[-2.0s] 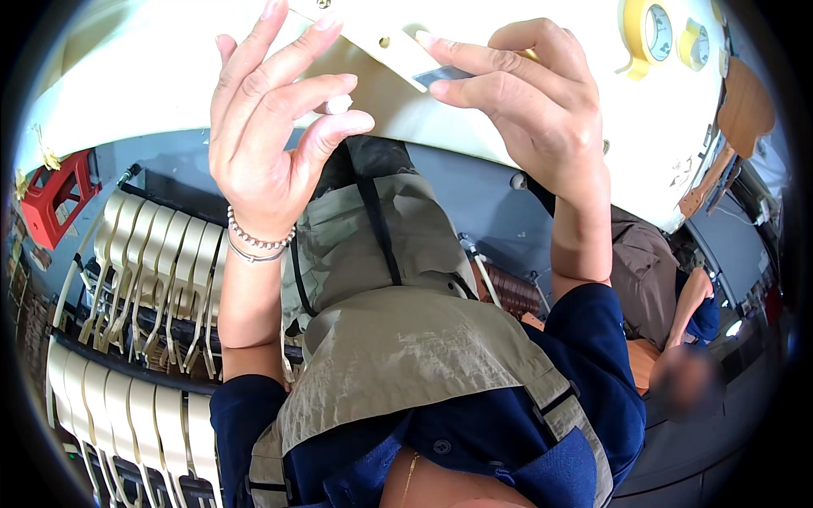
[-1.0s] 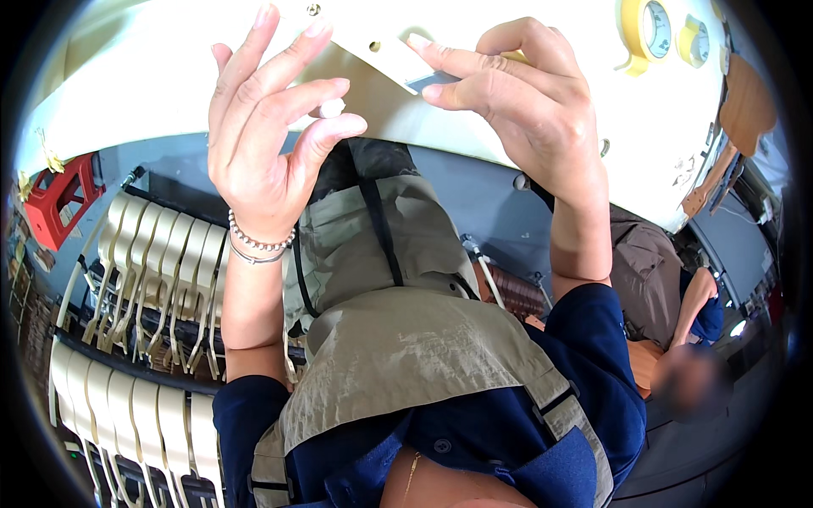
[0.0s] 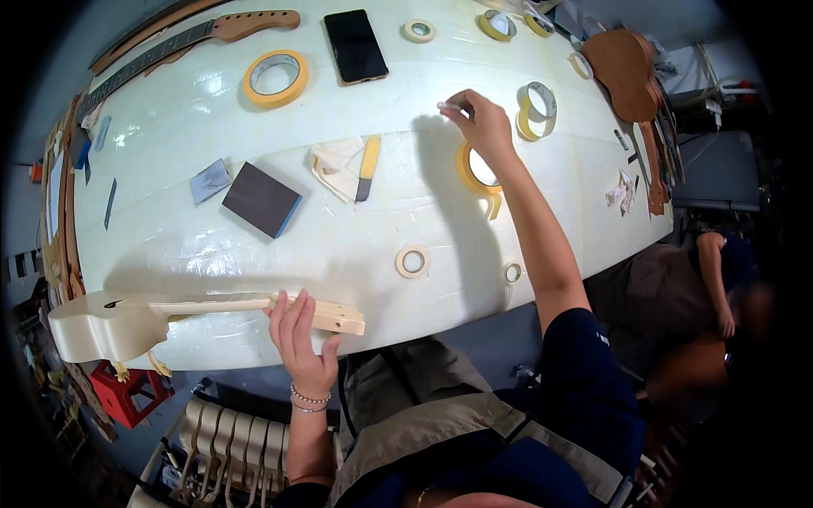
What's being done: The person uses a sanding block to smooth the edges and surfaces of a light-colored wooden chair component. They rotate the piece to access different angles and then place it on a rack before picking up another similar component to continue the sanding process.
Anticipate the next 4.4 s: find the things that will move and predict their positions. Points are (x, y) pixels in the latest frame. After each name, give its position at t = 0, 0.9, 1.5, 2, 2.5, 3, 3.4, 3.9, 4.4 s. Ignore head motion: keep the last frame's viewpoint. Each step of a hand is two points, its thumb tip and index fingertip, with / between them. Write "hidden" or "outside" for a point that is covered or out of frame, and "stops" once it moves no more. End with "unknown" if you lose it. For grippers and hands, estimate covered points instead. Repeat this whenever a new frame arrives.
white wiping cloth: (335, 168) (387, 273) (383, 308) (364, 291) (392, 311) (385, 310) (420, 316) (379, 295) (413, 300)
left hand: (339, 334)/(308, 299) (223, 301)/(218, 278) (239, 275)/(254, 281) (234, 277)/(257, 272) (234, 282)/(252, 270) (238, 283)/(251, 284) (237, 279)/(255, 268) stops
right hand: (442, 110)/(452, 105) (376, 279)/(377, 261) (367, 317)/(363, 306) (351, 311)/(347, 297) (364, 330)/(363, 313) (357, 332)/(356, 318) (392, 337)/(393, 321) (351, 316)/(350, 305) (375, 318)/(383, 311)

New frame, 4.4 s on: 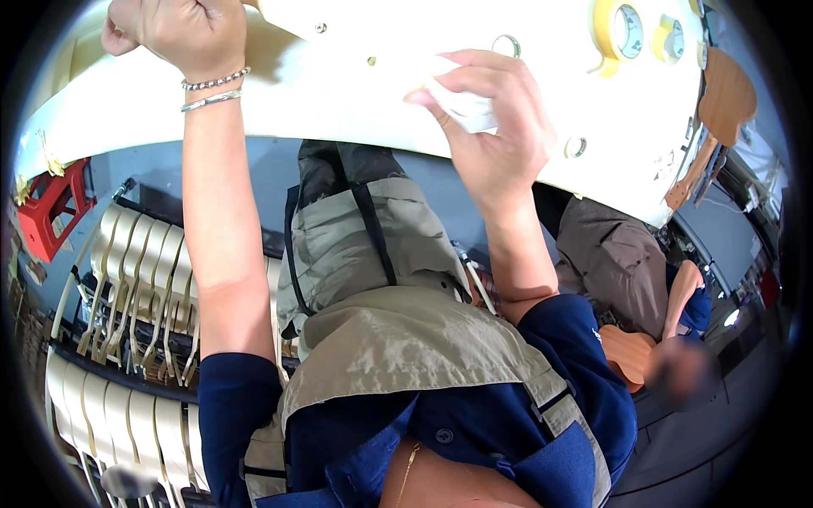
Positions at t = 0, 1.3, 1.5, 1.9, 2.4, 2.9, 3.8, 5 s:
scraper blade with yellow taped handle: outside outside outside outside outside outside (482, 119) (414, 90)
white wiping cloth: (462, 102) (458, 98) (441, 53) (440, 94) (525, 22) outside hidden hidden
left hand: outside outside outside outside outside outside/(212, 4) outside outside
right hand: (418, 93)/(449, 82) (399, 82)/(411, 71) (381, 53)/(394, 38) (390, 97)/(406, 80) (503, 1)/(528, 1) outside (479, 98)/(448, 75) (418, 105)/(418, 79)

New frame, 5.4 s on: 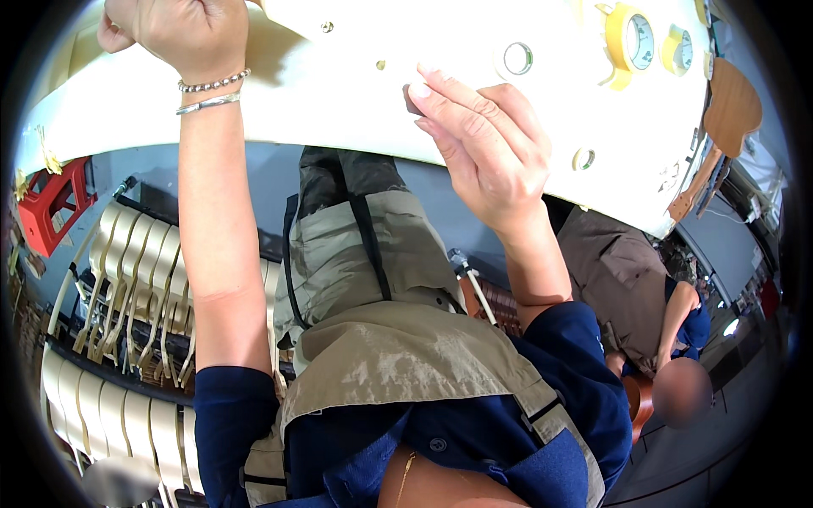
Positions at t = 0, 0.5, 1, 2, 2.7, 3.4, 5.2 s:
cream unfinished wooden ukulele: (97, 44) (96, 44) (99, 40) (99, 36) (100, 69) (330, 44) (93, 38)
scraper blade with yellow taped handle: (419, 100) (422, 103) (424, 101) (421, 99) outside hidden hidden
right hand: (424, 115)/(424, 93) (422, 116)/(424, 95) (424, 113)/(427, 93) (430, 116)/(426, 88) outside (379, 82)/(375, 26) (388, 35)/(400, 36)

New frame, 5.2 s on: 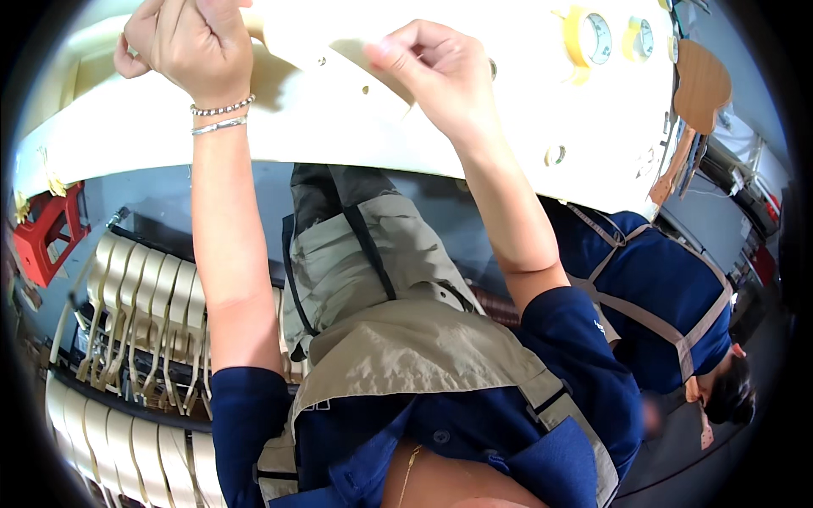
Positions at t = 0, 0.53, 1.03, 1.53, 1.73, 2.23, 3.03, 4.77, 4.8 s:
cream unfinished wooden ukulele: (114, 53) (87, 80) (76, 77) hidden hidden hidden hidden hidden hidden
left hand: outside/(240, 3) (213, 1)/(228, 29) outside/(236, 26) (189, 43)/(194, 14) unknown
right hand: (377, 58)/(387, 58) (307, 71)/outside (253, 108)/outside (451, 144)/(527, 125) (435, 125)/(518, 105) (476, 30)/outside (531, 120)/(471, 82) (514, 141)/(474, 100) (512, 141)/(473, 100)

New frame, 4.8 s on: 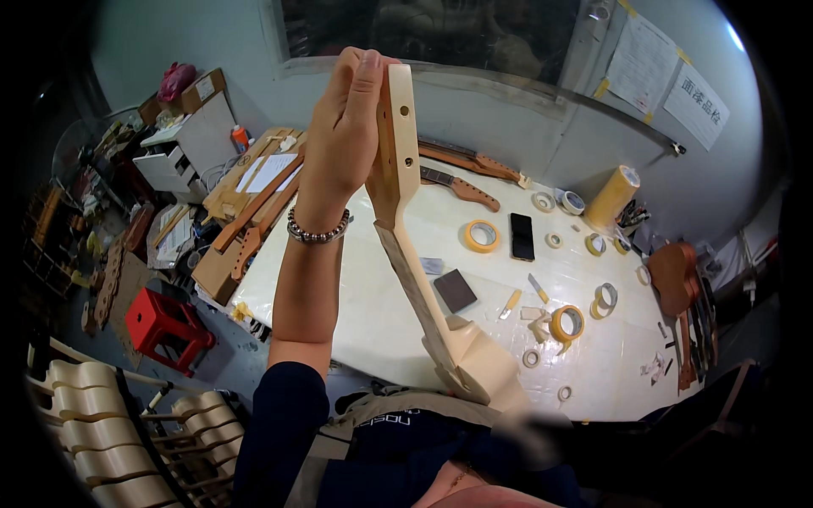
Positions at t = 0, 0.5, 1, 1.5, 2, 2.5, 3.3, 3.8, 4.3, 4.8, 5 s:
cream unfinished wooden ukulele: (442, 324) (447, 327) (445, 328) (440, 325) (435, 324) (454, 322) (383, 276) (325, 264) (317, 293) (347, 280) (351, 278)
left hand: (376, 62)/(392, 71) (386, 62)/(406, 66) (411, 115)/(408, 62) (382, 94)/(395, 69) (344, 70)/(387, 71) (389, 69)/(419, 69) (368, 160)/(374, 143) (325, 192)/(318, 179) (227, 230)/(287, 221) (239, 223)/(303, 224) (245, 222)/(308, 223)
right hand: (529, 385)/(513, 376) (523, 386)/(509, 376) (516, 386)/(506, 375) (511, 386)/(504, 374) (484, 376)/(482, 362) (443, 369)/(452, 350) (449, 348)/(424, 356) (460, 338)/(446, 339) (462, 334)/(439, 334) (457, 337)/(424, 336) (457, 335)/(424, 335)

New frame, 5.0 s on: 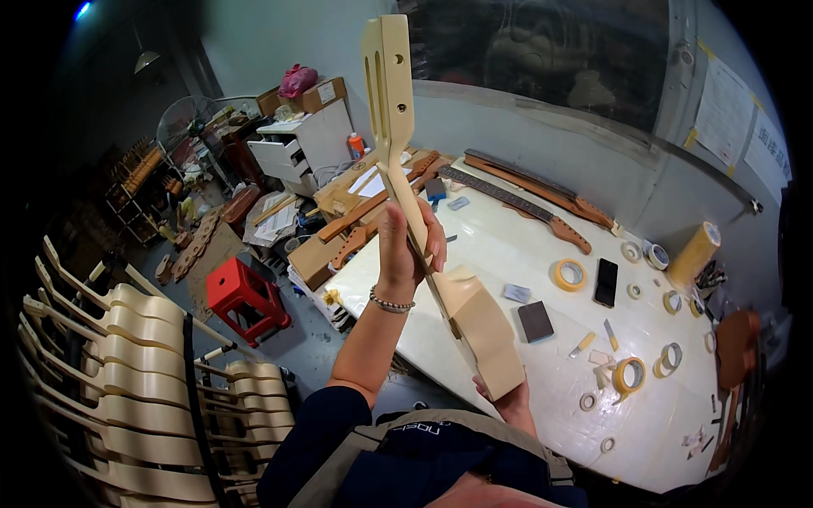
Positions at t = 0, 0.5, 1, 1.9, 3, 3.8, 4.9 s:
cream unfinished wooden ukulele: (447, 282) (469, 269) (461, 255) (461, 273) (470, 280) (488, 280) (492, 282)
small cream masking tape roll: (587, 401) (587, 401) (587, 401) (587, 401) (587, 401) (583, 372) (549, 277)
left hand: (378, 204)/(428, 218) (483, 199)/(465, 147) (441, 171)/(442, 146) (460, 200)/(460, 166) (451, 185)/(439, 146) (498, 216)/(472, 176) (521, 258)/(515, 252)
right hand: (527, 363)/(496, 356) (520, 337)/(481, 342) (519, 342)/(480, 337) (475, 299)/(496, 257) (441, 243)/(459, 221) (576, 373)/(580, 373) (533, 267)/(537, 262)

